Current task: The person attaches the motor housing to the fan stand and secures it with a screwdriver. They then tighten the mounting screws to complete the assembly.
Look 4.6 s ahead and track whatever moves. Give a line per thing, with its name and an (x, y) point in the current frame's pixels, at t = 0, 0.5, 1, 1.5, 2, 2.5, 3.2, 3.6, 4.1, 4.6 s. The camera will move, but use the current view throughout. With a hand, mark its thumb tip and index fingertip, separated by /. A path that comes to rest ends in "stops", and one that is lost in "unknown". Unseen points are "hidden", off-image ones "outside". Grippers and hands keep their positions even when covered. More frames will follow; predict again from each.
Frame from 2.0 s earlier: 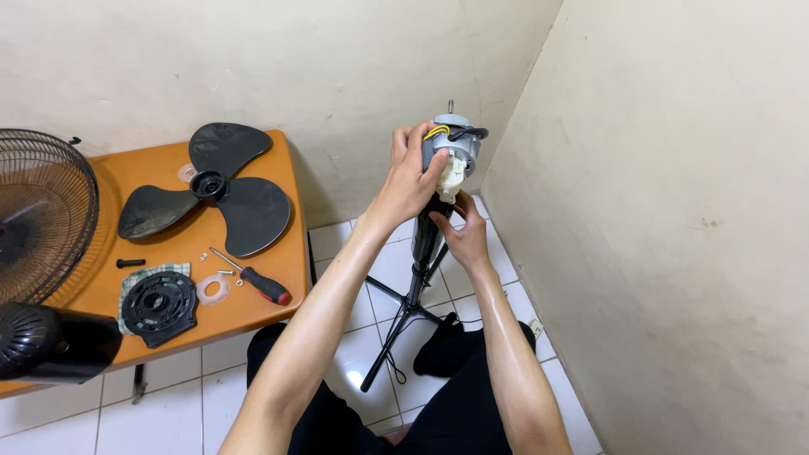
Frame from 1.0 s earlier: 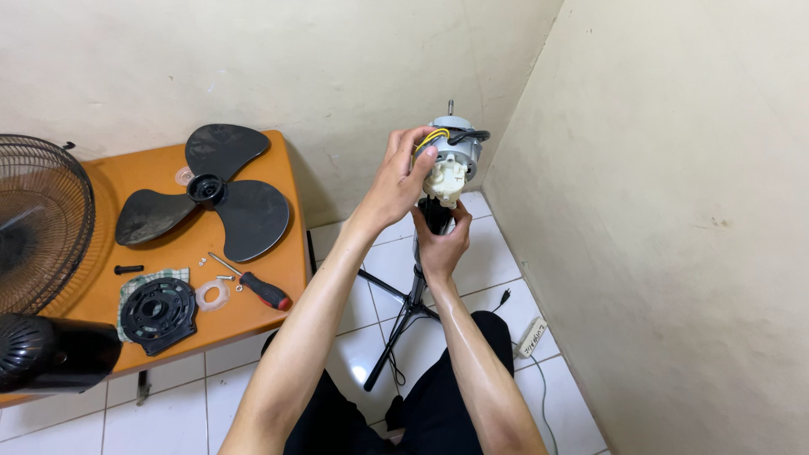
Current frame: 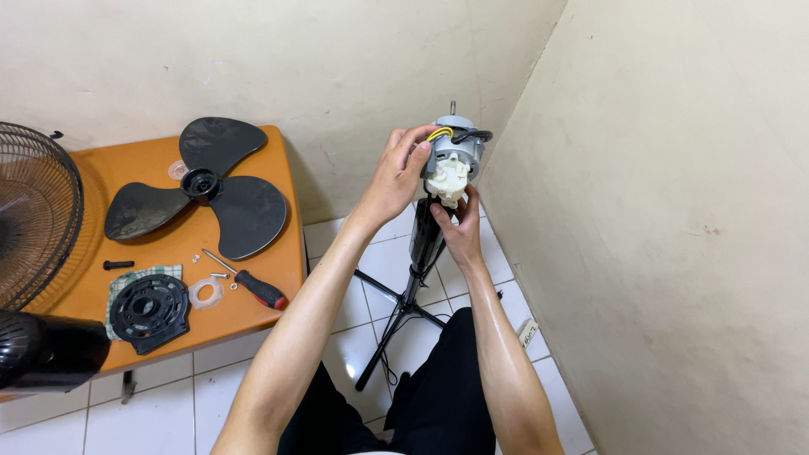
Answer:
grey fan motor with white gearbox and black neck: (453, 154) (452, 149) (459, 143) (469, 152) (481, 167) (470, 171) (504, 134) (511, 137) (518, 139) (516, 141)
black fan stand with cross base: (421, 259) (420, 247) (419, 237) (421, 241) (420, 245) (418, 240) (433, 218) (434, 217) (425, 226) (415, 235)
left hand: (426, 143)/(436, 129) (427, 134)/(438, 123) (411, 166)/(411, 147) (430, 207)/(431, 180) (436, 210)/(435, 182) (436, 211)/(435, 186) (448, 206)/(447, 192) (450, 210)/(448, 197) (450, 208)/(448, 199) (444, 210)/(454, 196)
right hand: (434, 206)/(459, 179) (431, 196)/(442, 172) (440, 191)/(444, 173) (440, 196)/(453, 178) (457, 205)/(460, 189) (458, 209)/(455, 193) (483, 173)/(460, 164) (489, 175)/(468, 156) stops

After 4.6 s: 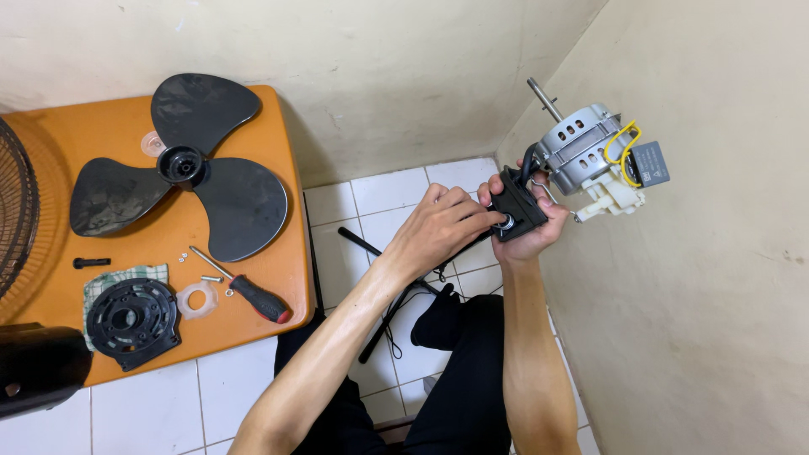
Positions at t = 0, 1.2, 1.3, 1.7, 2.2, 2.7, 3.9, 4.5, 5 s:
grey fan motor with white gearbox and black neck: (585, 153) (593, 165) (590, 164) (588, 161) (587, 160) (586, 161) (578, 163) (574, 165) (564, 162)
black fan stand with cross base: (445, 259) (436, 262) (434, 265) (431, 269) (428, 274) (464, 215) (463, 214) (465, 211) (461, 246)
small metal torsion spring: (506, 222) (511, 228) (511, 229) (506, 229) (507, 228) (507, 231) (501, 231) (499, 234) (479, 215)
left hand: (484, 234)/(499, 220) (480, 222)/(514, 228) (480, 223)/(513, 228) (473, 236)/(478, 238) (476, 232)/(511, 232) (469, 248)/(501, 226) (489, 243)/(487, 232) (487, 244)/(484, 234) (468, 228)/(463, 218)
right hand: (550, 197)/(519, 166) (556, 206)/(523, 173) (555, 207)/(522, 174) (552, 207)/(519, 173) (552, 208)/(518, 173) (550, 209)/(516, 173) (544, 212)/(513, 173) (540, 214)/(508, 176) (529, 213)/(506, 177)

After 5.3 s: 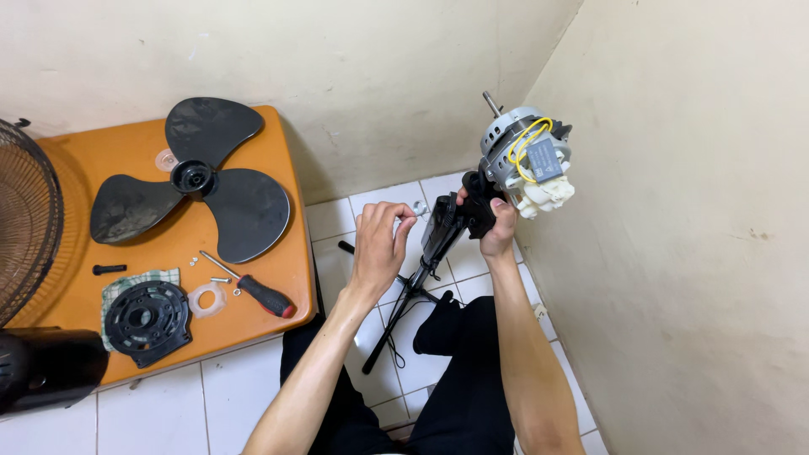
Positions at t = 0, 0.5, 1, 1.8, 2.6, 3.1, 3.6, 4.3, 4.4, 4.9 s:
grey fan motor with white gearbox and black neck: (523, 152) (520, 149) (529, 142) (527, 140) (506, 142) (499, 144) (489, 123) (476, 126) (474, 127) (477, 135)
black fan stand with cross base: (435, 245) (426, 257) (424, 257) (415, 254) (419, 273) (431, 257) (435, 252) (442, 246) stops
small metal torsion spring: (418, 209) (304, 245) (249, 265) (233, 291) (230, 300) stops
left hand: (414, 222)/(410, 215) (298, 259)/(293, 255) (248, 282)/(240, 278) (235, 302)/(222, 301) (520, 241)/(469, 132) (515, 212)/(469, 102) (501, 189)/(457, 86) (486, 182)/(446, 91) (485, 183)/(448, 91) (488, 185)/(454, 95)
right hand: (498, 201)/(474, 183) (495, 199)/(472, 180) (501, 193)/(484, 170) (500, 187)/(484, 164) (476, 195)/(469, 172) (466, 188)/(471, 164) (454, 175)/(460, 155) (462, 185)/(468, 151) (462, 186)/(466, 152) (465, 194)/(471, 160)

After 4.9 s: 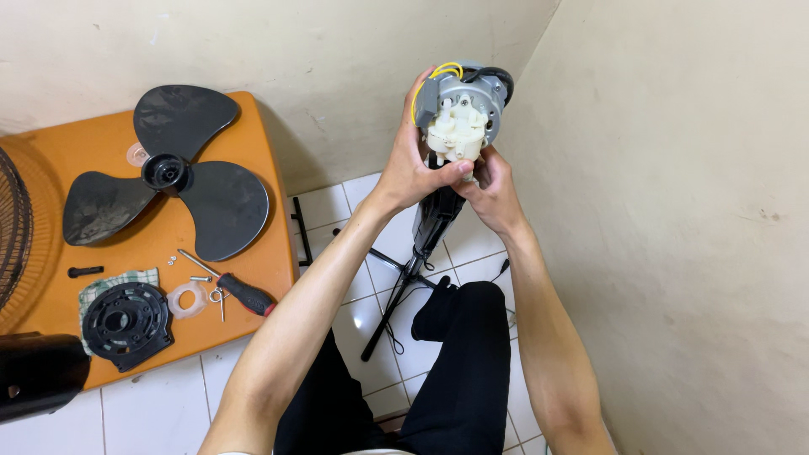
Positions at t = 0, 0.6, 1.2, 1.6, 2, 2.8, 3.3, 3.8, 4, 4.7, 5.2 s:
grey fan motor with white gearbox and black neck: (461, 111) (464, 130) (458, 119) (458, 112) (459, 107) (462, 99) (451, 117) (429, 178) (411, 187) (420, 153) (416, 132)
black fan stand with cross base: (427, 235) (428, 237) (428, 234) (430, 231) (430, 226) (432, 226) (430, 227) (406, 271) (405, 274) (418, 249) (422, 244)
left hand: (473, 166)/(433, 67) (471, 186)/(439, 89) (461, 146)/(443, 90) (463, 124)/(443, 95) (471, 106)/(443, 95) (463, 96)/(449, 86) (433, 141)/(430, 96) (439, 245)/(387, 145) (424, 252)/(370, 158) (395, 195)/(412, 146) (396, 159)/(411, 128)
right hand: (452, 177)/(458, 139) (451, 192)/(457, 159) (451, 179)/(454, 156) (455, 167)/(447, 161) (456, 153)/(444, 156) (469, 149)/(453, 143) (461, 190)/(456, 158) (464, 204)/(449, 185) (452, 213)/(447, 181) (436, 226)/(459, 188) (450, 213)/(455, 188)

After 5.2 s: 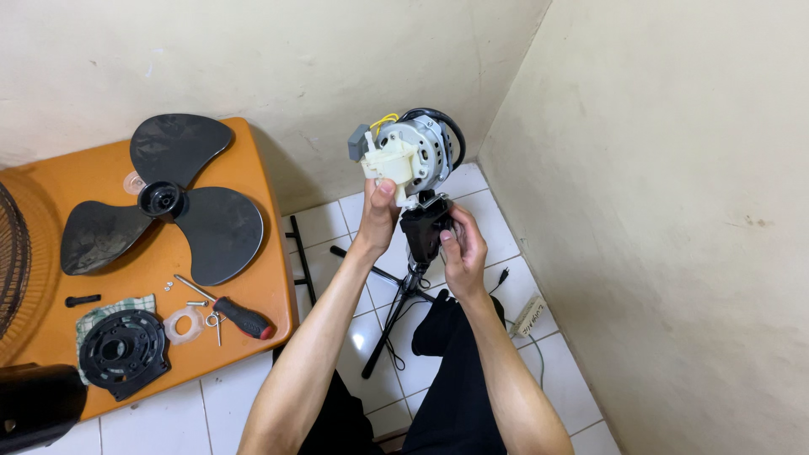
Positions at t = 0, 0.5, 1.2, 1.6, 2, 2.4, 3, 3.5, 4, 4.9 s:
grey fan motor with white gearbox and black neck: (407, 153) (374, 152) (393, 165) (430, 140) (429, 124) (439, 156) (404, 168) (424, 147) (453, 164) (449, 169)
left hand: (387, 183)/(402, 149) (371, 191)/(366, 157) (433, 218)/(344, 141) (453, 204)/(386, 107) (457, 189)/(384, 95) (455, 220)/(405, 115) (436, 225)/(365, 133) (434, 207)/(392, 100) (452, 227)/(431, 120) (446, 232)/(427, 124)
right hand: (443, 231)/(448, 205) (433, 234)/(450, 194) (446, 218)/(447, 188) (455, 201)/(448, 178) (455, 184)/(446, 165) (457, 175)/(442, 166) (449, 190)/(438, 169) (443, 219)/(449, 178) (434, 233)/(446, 184) (421, 221)/(443, 184)

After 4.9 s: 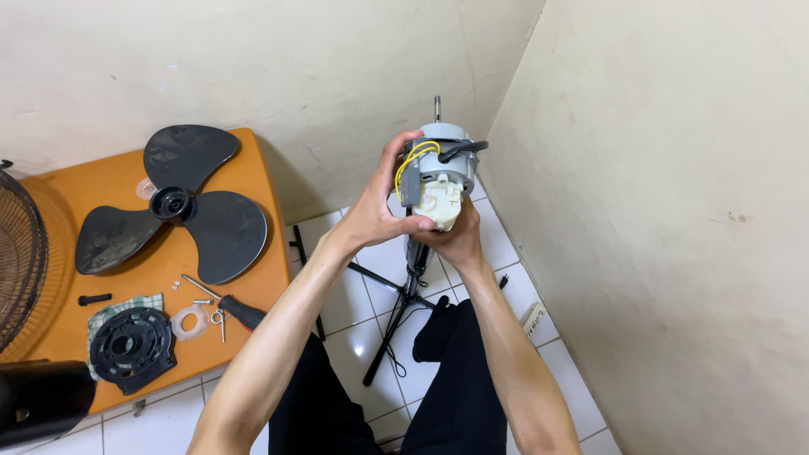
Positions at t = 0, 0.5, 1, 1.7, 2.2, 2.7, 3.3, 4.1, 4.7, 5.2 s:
grey fan motor with white gearbox and black neck: (439, 171) (442, 177) (442, 155) (434, 175) (438, 187) (449, 198) (435, 163) (427, 149) (420, 181) (421, 197)
black fan stand with cross base: (417, 259) (417, 264) (418, 266) (417, 274) (414, 283) (415, 289) (419, 280) (420, 256) stops
left hand: (435, 229)/(415, 128) (446, 229)/(426, 139) (442, 188)/(423, 117) (429, 224)/(409, 138) (434, 240)/(409, 154) (448, 251)/(419, 167) (429, 176)/(417, 123) (419, 110)/(433, 135) (397, 151)/(429, 181) (396, 195)/(391, 205)
right hand: (415, 223)/(435, 186) (417, 219)/(436, 181) (412, 232)/(442, 176) (407, 235)/(439, 190) (411, 243)/(438, 208) (420, 250)/(450, 212) (423, 235)/(451, 192) (435, 207)/(436, 192) (437, 192)/(434, 188) (444, 194)/(440, 191)

